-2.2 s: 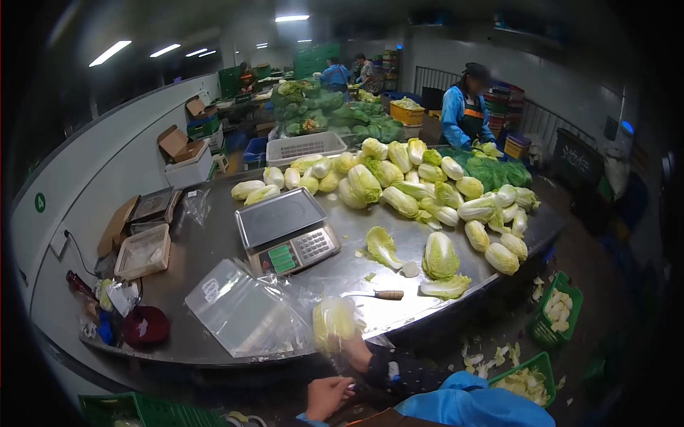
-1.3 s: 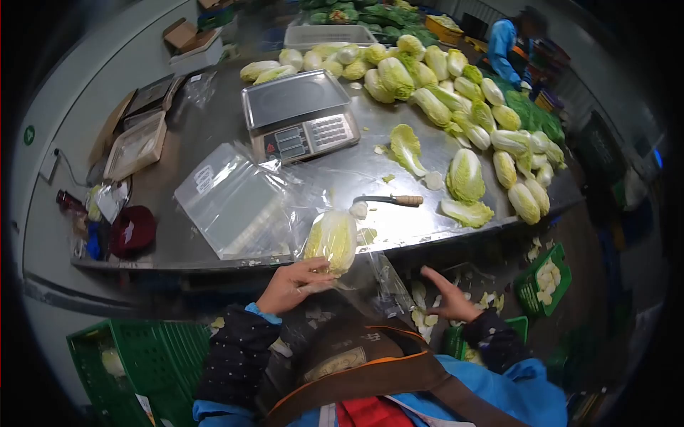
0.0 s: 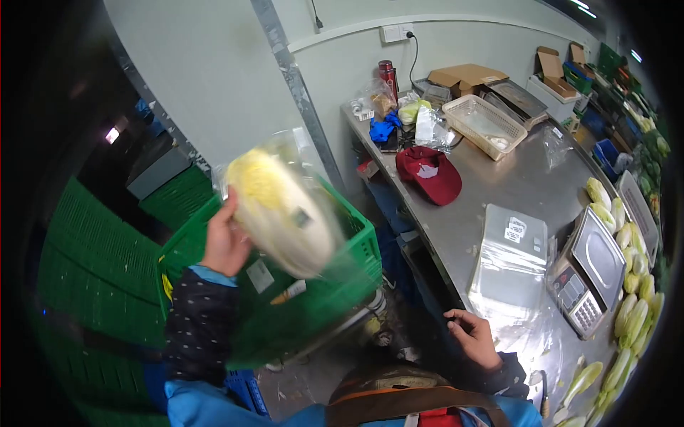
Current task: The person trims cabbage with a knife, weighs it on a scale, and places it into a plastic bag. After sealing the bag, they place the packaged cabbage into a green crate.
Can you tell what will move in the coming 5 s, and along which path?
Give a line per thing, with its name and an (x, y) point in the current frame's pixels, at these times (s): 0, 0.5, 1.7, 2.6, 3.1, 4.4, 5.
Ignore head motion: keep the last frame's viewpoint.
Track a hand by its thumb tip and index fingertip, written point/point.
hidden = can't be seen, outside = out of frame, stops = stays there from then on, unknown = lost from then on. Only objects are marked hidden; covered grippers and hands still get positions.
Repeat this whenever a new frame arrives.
yellow-tipped napa cabbage: (283, 211) (326, 236) hidden hidden hidden hidden hidden
large pale green napa cabbage: outside outside outside (617, 307) (616, 312) outside outside
clear plastic bag with label: (286, 211) (325, 238) hidden hidden hidden hidden hidden
clear plastic bag with label: hidden hidden hidden (526, 273) (540, 293) (512, 281) (512, 281)
broad pale cabbage leaf: hidden hidden hidden hidden hidden (509, 424) (573, 357)
left hand: (240, 193)/(266, 190) (314, 225)/(323, 234) (494, 301)/(500, 294) (505, 307)/(513, 297) (551, 342)/(564, 316) (583, 400)/(581, 412) unknown
right hand: (453, 327)/(448, 318) (436, 321)/(434, 312) unknown

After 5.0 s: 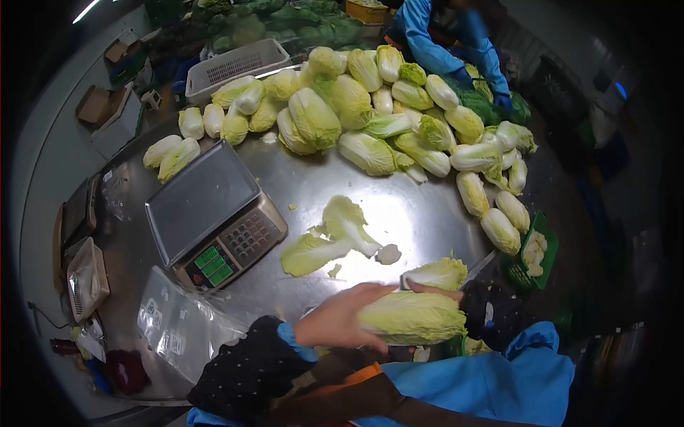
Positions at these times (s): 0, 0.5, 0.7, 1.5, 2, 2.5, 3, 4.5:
large pale green napa cabbage: (411, 318) (342, 263) (349, 270) (344, 338) (305, 312) (227, 190) (233, 195) (255, 358)
clear plastic bag with label: (196, 336) (196, 336) (196, 336) (196, 336) (196, 336) (204, 341) (205, 337) (224, 333)
left hand: (384, 335)/(387, 282) (326, 297)/(316, 275) (325, 307)/(315, 279) (352, 295)/(350, 283) (239, 300)/(260, 291) (244, 351)/(237, 348) (243, 364)/(239, 358) (304, 396)/(285, 376)
right hand: (431, 292)/(390, 313) (341, 308)/(335, 282) (344, 307)/(340, 287) (357, 342)/(344, 320) (331, 314)/(303, 269) (238, 180)/(234, 181) (245, 186)/(262, 163) (294, 384)/(264, 353)

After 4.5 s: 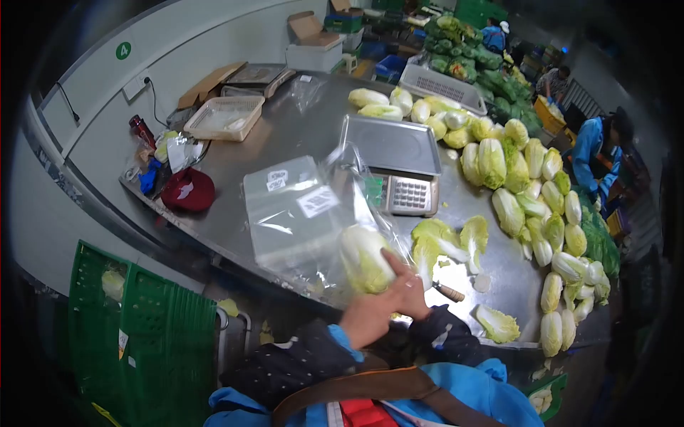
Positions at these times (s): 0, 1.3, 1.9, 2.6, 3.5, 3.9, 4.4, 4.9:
large pale green napa cabbage: (367, 258) (403, 292) (398, 321) (383, 316) (79, 278) (115, 350) (109, 318) (109, 318)
clear plastic bag with label: (347, 230) (399, 299) (396, 322) (382, 312) (85, 280) (122, 352) (113, 325) (113, 325)
left hand: (384, 309)/(403, 273) (385, 379)/(382, 379) (374, 358)/(386, 352) (351, 314)/(350, 320) (67, 288)/(80, 278) (103, 343)/(108, 347) (95, 290)/(88, 283) (289, 235)/(285, 229)
right hand: (377, 298)/(389, 254) (390, 314)/(424, 290) (396, 406)/(402, 400) (409, 317)/(413, 316) (276, 278)/(269, 274) (232, 322)/(232, 318) (260, 323)/(260, 316) (475, 299)/(478, 290)

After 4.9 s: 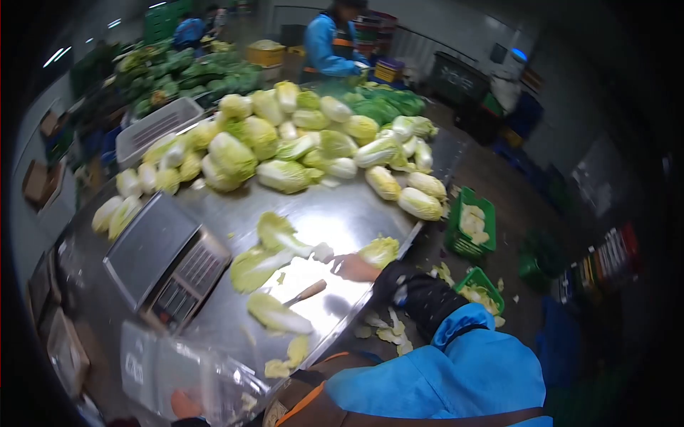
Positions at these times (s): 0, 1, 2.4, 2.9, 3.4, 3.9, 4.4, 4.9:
slim white and yellow napa cabbage: (420, 204) (190, 216) (184, 350) (189, 336) (202, 358) (210, 401) (190, 391) (245, 324)
clear plastic bag with label: hidden (174, 373) (185, 392) (190, 384) (183, 411) outside (181, 391) (238, 341)
left hand: (190, 395)/(183, 395) (210, 400)/(197, 393) (226, 399)/(228, 401) (226, 380)/(215, 377) (217, 392)/(187, 391) (234, 408)/(207, 404) (249, 378)/(224, 378) (338, 417)/(335, 414)
right hand: (333, 275)/(326, 266) (212, 232)/(200, 195) (195, 343)/(186, 352) (196, 325)/(193, 340) (205, 389)/(194, 377) (205, 410)/(190, 393) (209, 379)/(195, 358) (257, 348)/(257, 317)

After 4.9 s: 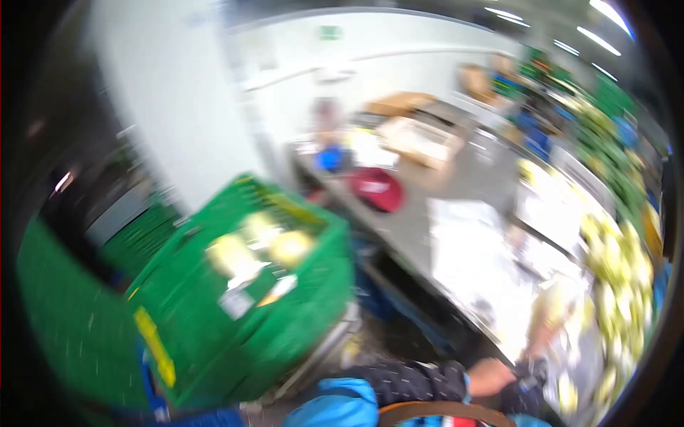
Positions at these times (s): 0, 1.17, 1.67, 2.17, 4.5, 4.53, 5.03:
slim white and yellow napa cabbage: (556, 304) (529, 343) (506, 349) (519, 304) hidden hidden hidden
yellow-green napa cabbage: (628, 333) (628, 333) (628, 333) hidden hidden hidden (597, 263)
clear plastic bag with label: (554, 299) (525, 349) (506, 346) (521, 307) hidden hidden hidden
left hand: (505, 378)/(501, 378) (496, 366)/(504, 364) (490, 339)/(489, 335) (533, 299)/(524, 281) unknown
right hand: (546, 314)/(559, 312) (542, 408)/(548, 400) (522, 354)/(529, 353) (528, 328)/(514, 335) unknown

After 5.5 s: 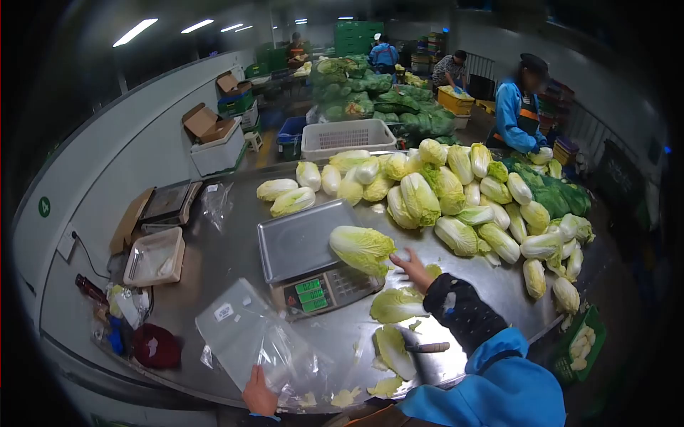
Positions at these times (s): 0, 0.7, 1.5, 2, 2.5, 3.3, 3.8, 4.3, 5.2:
yellow-green napa cabbage: (362, 249) (356, 257) (392, 383) (315, 373) (315, 363) (360, 363) (368, 352) (377, 340) hidden
napa cabbage with loose green leaves: (477, 215) (477, 215) (477, 215) (477, 215) (477, 215) (477, 215) (481, 225) (486, 238) (420, 363)
clear plastic bag with label: (262, 342) (262, 346) (259, 350) (284, 371) (311, 360) (356, 362) (360, 348) (364, 334) hidden
left hand: (273, 386)/(263, 373) (276, 390)/(275, 372) (283, 376)/(274, 356) (326, 413)/(331, 378) (368, 418)/(395, 393) (383, 396)/(381, 364) unknown
right hand: (389, 257)/(403, 244) (368, 266)/(357, 239) (416, 404)/(389, 364) (321, 382)/(315, 360) (321, 386)/(317, 353) (418, 369)/(393, 362) unknown

